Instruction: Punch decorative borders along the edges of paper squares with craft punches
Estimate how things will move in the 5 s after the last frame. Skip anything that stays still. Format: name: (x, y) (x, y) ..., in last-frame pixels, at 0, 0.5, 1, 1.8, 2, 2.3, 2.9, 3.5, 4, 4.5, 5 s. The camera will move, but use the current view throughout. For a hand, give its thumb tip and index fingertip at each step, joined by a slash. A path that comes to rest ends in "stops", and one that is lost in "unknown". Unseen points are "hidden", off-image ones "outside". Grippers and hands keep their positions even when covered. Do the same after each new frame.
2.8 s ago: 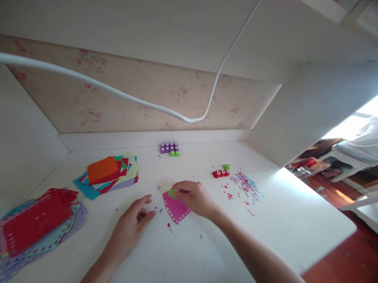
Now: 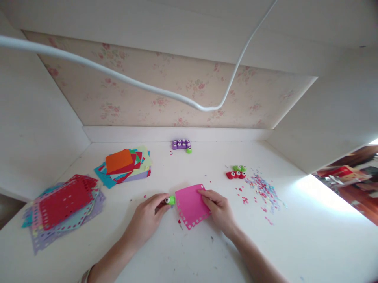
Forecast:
pink paper square: (193, 205) (192, 206) (192, 207) (189, 212) (188, 212) (188, 212) (188, 213) (189, 212) stops
green craft punch: (171, 201) (172, 201) (173, 202) (174, 202) (174, 202) (174, 203) (174, 204) (166, 206) (160, 206) (210, 166) (230, 168)
left hand: (168, 205)/(171, 197) (169, 206)/(172, 198) (170, 206)/(173, 198) (170, 204)/(175, 199) (170, 204)/(175, 199) (170, 201)/(174, 199) (174, 197)/(173, 204) (167, 198)/(168, 204) (158, 199)/(161, 200) (157, 201)/(160, 201) (158, 202)/(161, 204)
right hand: (204, 196)/(196, 192) (203, 198)/(195, 193) (203, 199)/(194, 195) (195, 211)/(187, 204) (195, 212)/(187, 206) (195, 213)/(187, 205) (195, 212)/(187, 205) (197, 212)/(188, 205) (164, 220)/(155, 210) (213, 167)/(211, 167) (233, 165)/(232, 166)

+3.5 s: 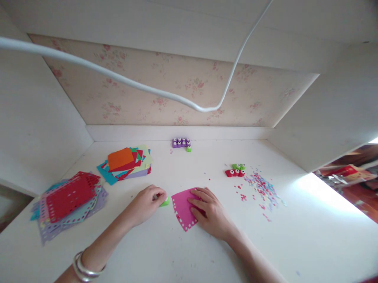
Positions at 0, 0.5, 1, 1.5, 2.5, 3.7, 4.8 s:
pink paper square: (187, 208) (189, 206) (189, 206) (189, 206) (189, 206) (189, 210) (182, 216)
green craft punch: (165, 202) (160, 201) (209, 164) (229, 166) stops
green craft punch: (189, 149) (189, 149) (189, 149) (189, 149) (171, 177) (164, 198) (167, 201)
left hand: (166, 194)/(167, 200) (157, 195)/(161, 196) (157, 197)/(160, 197) (158, 198)/(161, 200) (156, 197)/(159, 189) (161, 203)/(164, 194) (164, 207)/(167, 198)
right hand: (195, 208)/(186, 201) (163, 214)/(154, 205) (211, 165)/(210, 165) (231, 163)/(231, 164) (176, 178)/(170, 168) (196, 194)/(199, 196) (187, 212)/(181, 199)

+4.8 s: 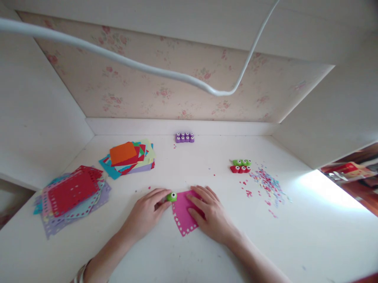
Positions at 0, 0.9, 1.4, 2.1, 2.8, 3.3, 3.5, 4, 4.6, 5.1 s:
pink paper square: (188, 211) (187, 213) (187, 213) (187, 213) (189, 215) (190, 217) (191, 214) (191, 214) (188, 211) (179, 197)
green craft punch: (172, 197) (172, 197) (173, 198) (175, 197) (162, 194) (167, 201) (173, 213) (218, 166) (225, 164) (230, 163)
left hand: (169, 202)/(172, 193) (169, 201)/(172, 194) (171, 194)/(174, 194) (174, 195)/(171, 196) (166, 189)/(164, 194) (165, 204)/(167, 190) (172, 215)/(174, 196) (174, 219)/(181, 212) (178, 225)/(185, 218) (170, 218)/(178, 209)
right hand: (193, 208)/(186, 195) (192, 210)/(185, 202) (192, 210)/(185, 201) (192, 210)/(185, 201) (195, 212)/(187, 202) (190, 211)/(181, 198) (179, 218)/(167, 211) (221, 167)/(218, 167) (219, 156)/(217, 156) (182, 199)/(184, 180)

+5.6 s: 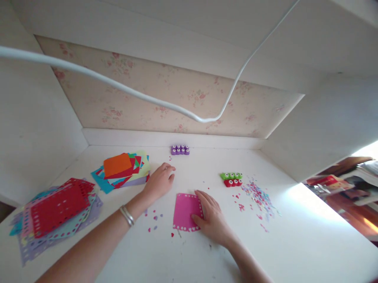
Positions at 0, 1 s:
purple craft punch: (174, 152) (165, 195)
left hand: (172, 174)/(175, 171) (165, 197)/(169, 192)
right hand: (197, 216)/(195, 194) (199, 208)/(198, 202)

